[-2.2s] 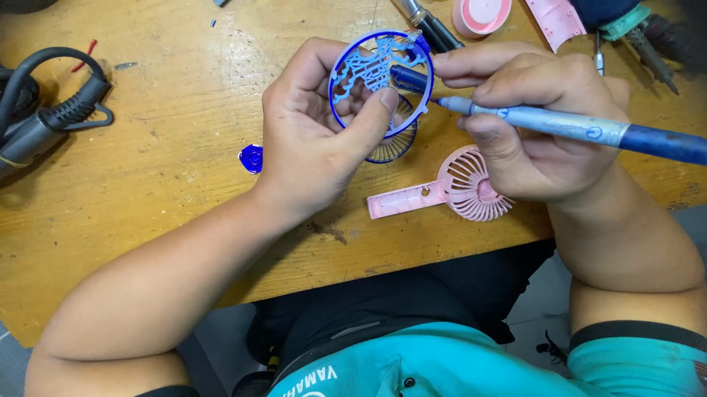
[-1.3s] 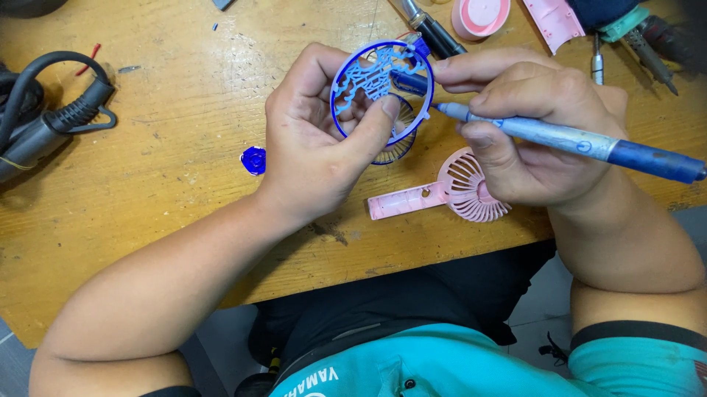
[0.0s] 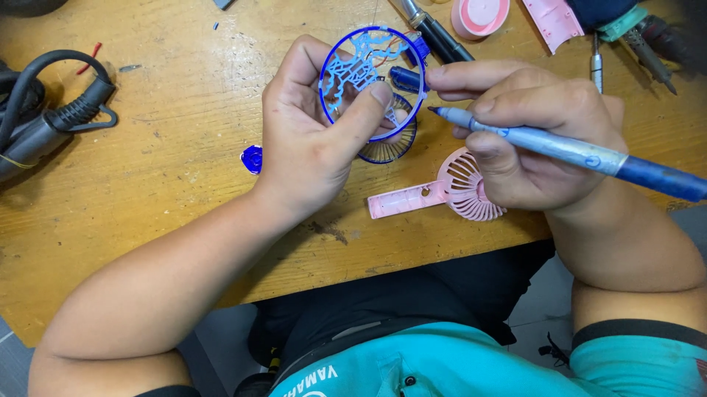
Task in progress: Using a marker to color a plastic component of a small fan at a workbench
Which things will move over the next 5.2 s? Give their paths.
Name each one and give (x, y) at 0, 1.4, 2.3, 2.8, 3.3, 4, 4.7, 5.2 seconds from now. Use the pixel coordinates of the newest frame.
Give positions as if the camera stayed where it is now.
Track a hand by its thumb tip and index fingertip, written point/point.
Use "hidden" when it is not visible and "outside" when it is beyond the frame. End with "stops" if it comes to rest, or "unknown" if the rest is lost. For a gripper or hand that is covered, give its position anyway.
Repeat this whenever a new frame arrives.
round blue fan grille with tower pattern: (372, 84) (375, 94) (375, 93) (373, 92) (375, 91) (388, 86) stops
blue marker pen: (570, 151) (550, 180) (541, 178) (539, 173) (546, 172) (565, 160) (565, 163) (565, 156)
left hand: (384, 87)/(350, 83) (385, 94)/(349, 95) (387, 94)/(362, 88) (386, 91)/(366, 83) (388, 92)/(365, 84) (391, 93)/(390, 72) (391, 93)/(388, 75) (390, 91)/(383, 73)
right hand: (477, 142)/(474, 111) (472, 156)/(490, 131) (461, 158)/(482, 130) (458, 156)/(477, 126) (465, 154)/(482, 122) (483, 151)/(485, 120) (480, 152)/(490, 122) (485, 149)/(489, 117)

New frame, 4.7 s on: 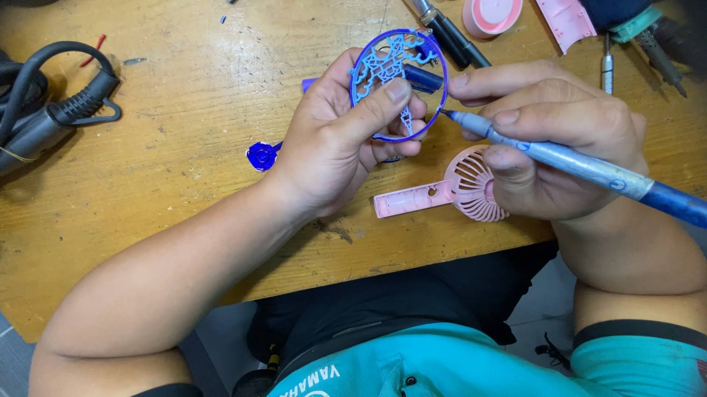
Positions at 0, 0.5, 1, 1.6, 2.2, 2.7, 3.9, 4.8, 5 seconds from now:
round blue fan grille with tower pattern: (399, 85) (397, 83) (396, 82) (396, 81) (399, 91) (399, 91) (399, 92) (401, 90) (405, 101)
blue marker pen: (580, 165) (581, 158) (583, 159) (596, 138) (596, 154) (593, 164) (595, 147) (635, 111) (635, 108)
left hand: (402, 92)/(399, 73) (401, 89)/(394, 71) (399, 88)/(389, 72) (401, 91)/(382, 70) (404, 101)/(390, 78) (406, 104)/(388, 82) (404, 100)/(395, 82) (412, 103)/(395, 84) (411, 106)/(415, 93)
right hand: (492, 154)/(503, 123) (498, 150)/(503, 118) (497, 150)/(503, 117) (524, 139)/(530, 110) (512, 145)/(514, 116) (500, 148)/(513, 115) (509, 136)/(509, 108) (594, 99)/(596, 76) (582, 93)/(593, 64)

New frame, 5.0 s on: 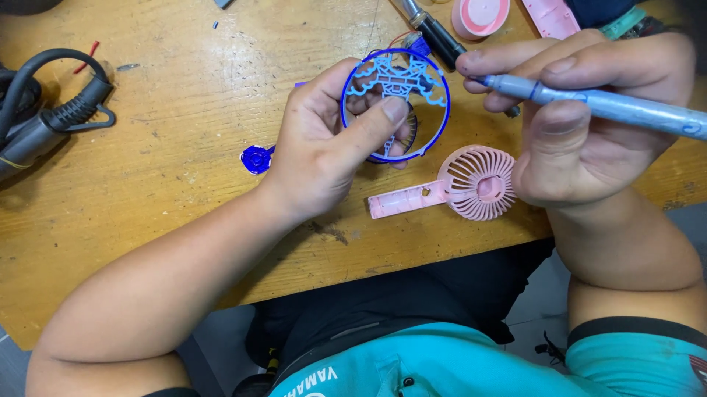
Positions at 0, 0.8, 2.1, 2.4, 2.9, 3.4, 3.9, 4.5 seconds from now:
blue marker pen: (613, 107) (588, 147) stops
left hand: (401, 108)/(404, 95) (399, 108)/(401, 112) (404, 114)/(408, 101) (403, 115)/(409, 102) stops
right hand: (562, 94)/(573, 66) (500, 131)/(500, 107) (506, 146)/(507, 121) (498, 143)/(499, 118) (499, 145)/(500, 118) (497, 143)/(496, 117) (499, 141)/(501, 114) (502, 137)/(504, 116)

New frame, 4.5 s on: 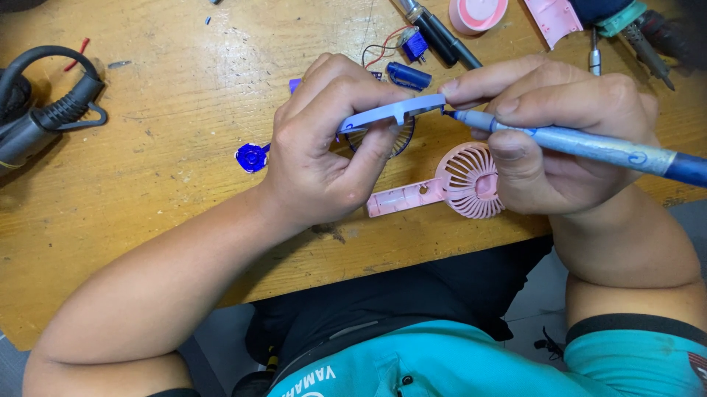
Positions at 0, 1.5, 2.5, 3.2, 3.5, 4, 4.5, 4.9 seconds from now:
blue marker pen: (585, 146) (588, 138) (586, 139) (586, 138) (585, 138) (590, 128) (582, 114) (576, 125)
left hand: (394, 112)/(411, 98) (392, 108)/(399, 92) (397, 104)/(399, 95) (396, 103)/(404, 92) (396, 103)/(401, 93) (400, 105)/(392, 108) (404, 110)/(407, 102) (402, 111)/(404, 107)
right hand: (501, 132)/(503, 111) (506, 132)/(506, 107) (507, 136)/(506, 111) (509, 137)/(507, 109) (506, 137)/(506, 106) (520, 128)/(521, 101) (497, 107)/(503, 85) (488, 121)/(495, 96)

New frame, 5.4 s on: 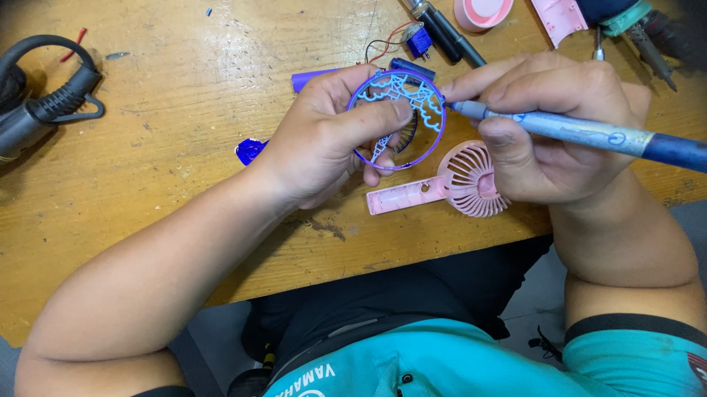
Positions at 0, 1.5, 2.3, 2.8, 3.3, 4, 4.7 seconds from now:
round blue fan grille with tower pattern: (395, 119) (397, 119) (397, 121) (404, 117) (387, 88) (399, 99) (384, 76)
blue marker pen: (581, 132) (579, 143) (584, 137) (606, 103) (605, 107) (615, 124) (606, 124)
left hand: (406, 111)/(407, 107) (408, 113)/(407, 110) (408, 113)/(405, 110) (419, 120)/(420, 105) (404, 94)/(403, 85) (408, 114)/(412, 99) (397, 89)/(405, 74)
right hand: (488, 120)/(498, 101) (491, 133)/(495, 105) (501, 127)/(508, 102) (541, 102)/(556, 59) (536, 104)/(549, 66) (570, 125)/(582, 85) (533, 119)/(542, 87)

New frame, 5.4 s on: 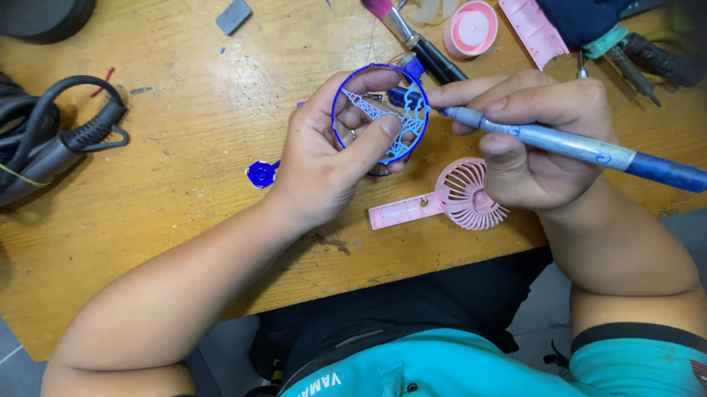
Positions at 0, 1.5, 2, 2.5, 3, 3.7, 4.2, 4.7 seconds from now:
round blue fan grille with tower pattern: (380, 114) (379, 117) (376, 115) (373, 119) (364, 112) (372, 116) stops
blue marker pen: (571, 147) (546, 130) (552, 131) (551, 143) (539, 148) (537, 158) (533, 161) (529, 161)
left hand: (397, 122)/(398, 82) (394, 122)/(394, 78) (391, 118)/(392, 74) (388, 124)/(380, 57) (380, 116)/(371, 54) (389, 122)/(383, 53) (390, 116)/(390, 63) (393, 120)/(391, 64)
right hand: (494, 144)/(492, 112) (479, 119)/(484, 93) (486, 124)/(488, 97) (476, 138)/(485, 114) (469, 140)/(479, 120) (468, 144)/(473, 126) (460, 146)/(462, 126) (451, 143)/(461, 127)

